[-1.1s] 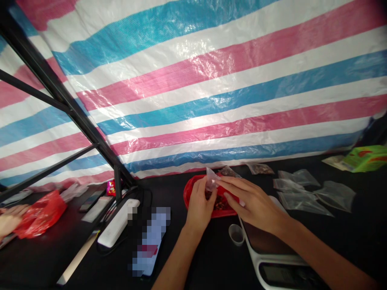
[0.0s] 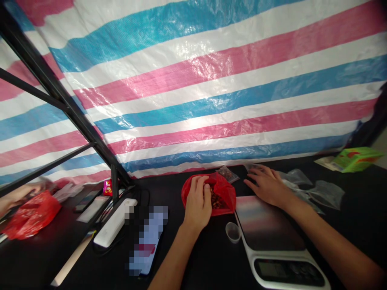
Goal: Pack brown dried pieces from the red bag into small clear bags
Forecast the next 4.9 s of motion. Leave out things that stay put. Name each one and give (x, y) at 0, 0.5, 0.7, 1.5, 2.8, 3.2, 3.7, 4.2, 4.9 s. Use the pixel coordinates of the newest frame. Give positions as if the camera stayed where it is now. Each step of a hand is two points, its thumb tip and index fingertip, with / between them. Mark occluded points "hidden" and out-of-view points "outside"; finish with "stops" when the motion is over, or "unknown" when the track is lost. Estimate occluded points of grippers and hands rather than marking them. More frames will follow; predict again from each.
small clear bag: (250, 176) (264, 181) stops
small clear bag: (250, 168) (218, 174) (210, 180) (219, 185) (209, 181) (212, 179) (207, 181) stops
left hand: (206, 185)/(210, 178) (213, 183)/(215, 181) (209, 180)/(214, 183) (220, 190)/(222, 200) (202, 177)/(210, 179) (211, 188)/(204, 172) (210, 188)/(210, 178) (212, 187)/(212, 179) (214, 189)/(212, 178)
right hand: (246, 179)/(246, 176) (232, 184)/(220, 171) (224, 199)/(210, 183) (224, 195)/(224, 195) (226, 185)/(218, 171) (225, 190)/(216, 174) (224, 197)/(210, 184) (224, 198)/(210, 185) (226, 195)/(212, 182)

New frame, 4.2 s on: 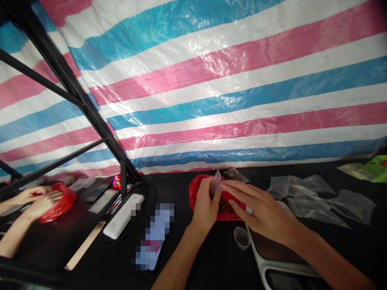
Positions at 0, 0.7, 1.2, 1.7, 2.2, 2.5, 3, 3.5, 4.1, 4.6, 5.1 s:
small clear bag: (215, 183) (217, 182) (222, 181) (266, 181) (264, 178) stops
small clear bag: (235, 175) (235, 175) (235, 175) (235, 175) (235, 175) (235, 175) (234, 176) (234, 173) (218, 184) (225, 185) (227, 186)
left hand: (220, 189)/(220, 180) (223, 191)/(220, 179) (224, 191)/(216, 176) (210, 183)/(213, 178) (207, 183)/(214, 183) (208, 183)/(214, 183) (207, 183)/(215, 184) (216, 187)/(223, 188) (222, 183)/(223, 189) (230, 190)/(230, 194) (232, 193)/(231, 196)
right hand: (234, 201)/(219, 186) (236, 198)/(221, 183) (241, 190)/(227, 176) (278, 167)/(277, 169) (244, 189)/(240, 189) (243, 190)/(240, 186) (242, 191)/(239, 187) (248, 174)/(238, 171) (230, 200)/(218, 187) (232, 195)/(223, 181) (232, 198)/(224, 180)

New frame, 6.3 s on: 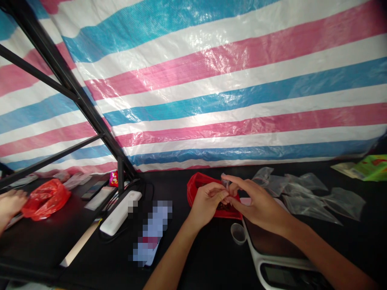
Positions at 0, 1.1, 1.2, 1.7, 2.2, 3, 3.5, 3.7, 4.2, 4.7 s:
small clear bag: (227, 186) (227, 189) (227, 188) (225, 190) (224, 188) (226, 188) (215, 180) (216, 179) (219, 182) (215, 181)
left hand: (232, 191)/(229, 194) (232, 192)/(230, 196) (231, 192)/(231, 196) (226, 203)/(227, 206) (230, 194)/(231, 199) (225, 197)/(224, 203) (209, 179)/(213, 184) (207, 181)/(210, 185) (225, 194)/(216, 171) (219, 189)/(215, 172)
right hand: (230, 198)/(222, 177) (231, 196)/(221, 179) (231, 196)/(221, 179) (232, 201)/(218, 186) (234, 198)/(220, 182) (236, 192)/(223, 179) (231, 191)/(224, 173) (231, 191)/(224, 170) (232, 192)/(221, 174) (233, 194)/(217, 181)

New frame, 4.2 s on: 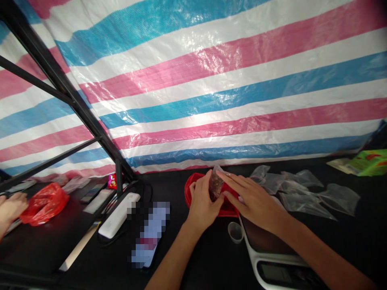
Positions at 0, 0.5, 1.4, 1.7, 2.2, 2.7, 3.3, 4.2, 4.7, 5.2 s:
red plastic bag of dried pieces: (212, 197) (212, 197) (212, 197) (212, 197) (212, 197) (212, 197) (212, 197) (214, 194) (216, 191) (210, 187)
small clear bag: (216, 182) (212, 181) (215, 183) (214, 182) (214, 176) (210, 175) (211, 175) (276, 166) stops
left hand: (222, 193)/(212, 171) (216, 189)/(211, 172) (222, 196)/(213, 171) (219, 193)/(212, 171) (213, 185)/(207, 170) (214, 185)/(209, 170) (215, 185)/(213, 174) (192, 180)/(187, 173) (197, 183)/(192, 170) (185, 180)/(181, 172)
right hand: (228, 192)/(216, 173) (229, 194)/(213, 180) (233, 189)/(218, 178) (234, 190)/(217, 180) (232, 191)/(228, 181) (237, 178)/(232, 174) (233, 185)/(226, 174) (282, 161)/(282, 154) (238, 179)/(231, 172) (242, 177)/(229, 173)

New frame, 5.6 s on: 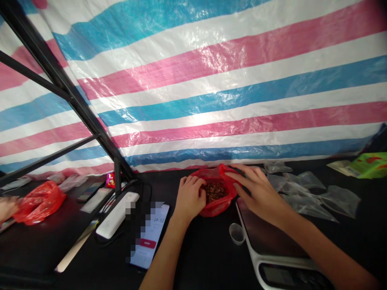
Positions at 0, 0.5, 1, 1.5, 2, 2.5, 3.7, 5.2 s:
small clear plastic cup: (236, 234) (236, 234) (236, 234) (236, 234) (236, 234) (236, 234) (236, 234) (271, 171)
left hand: (200, 190)/(207, 187) (197, 192)/(208, 181) (198, 186)/(205, 181) (195, 188)/(201, 184) (191, 192)/(201, 185) (198, 191)/(206, 191) (199, 193)/(207, 198) (219, 204)/(227, 215)
right hand: (235, 185)/(224, 175) (235, 188)/(229, 185) (235, 186)/(227, 186) (234, 185)/(229, 190) (241, 185)/(234, 186) (242, 182)/(237, 185) (244, 191)/(244, 197) (262, 171)/(261, 157)

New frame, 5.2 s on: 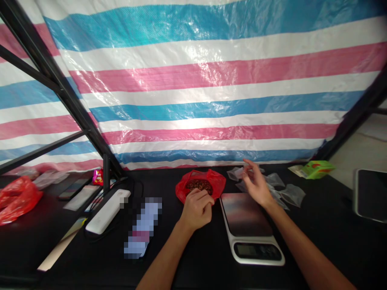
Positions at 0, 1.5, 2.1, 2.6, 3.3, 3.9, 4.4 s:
small clear plastic cup: (249, 172) hidden hidden (202, 183) (208, 187) (200, 187) (201, 190)
small clear bag: (235, 174) (233, 174) (201, 190) (177, 182) (175, 184) (178, 186) (179, 186)
left hand: (207, 198)/(213, 207) (191, 191)/(198, 196) (205, 193)/(201, 175) (181, 177)/(176, 170) (177, 176)/(177, 172) (183, 178)/(187, 184) (183, 178)/(187, 183)
right hand: (242, 172)/(242, 160) (234, 175)/(236, 175) (201, 188)/(204, 194) (200, 187)/(194, 182) (212, 188)/(205, 187) (202, 191)/(198, 187) (204, 191)/(199, 188)

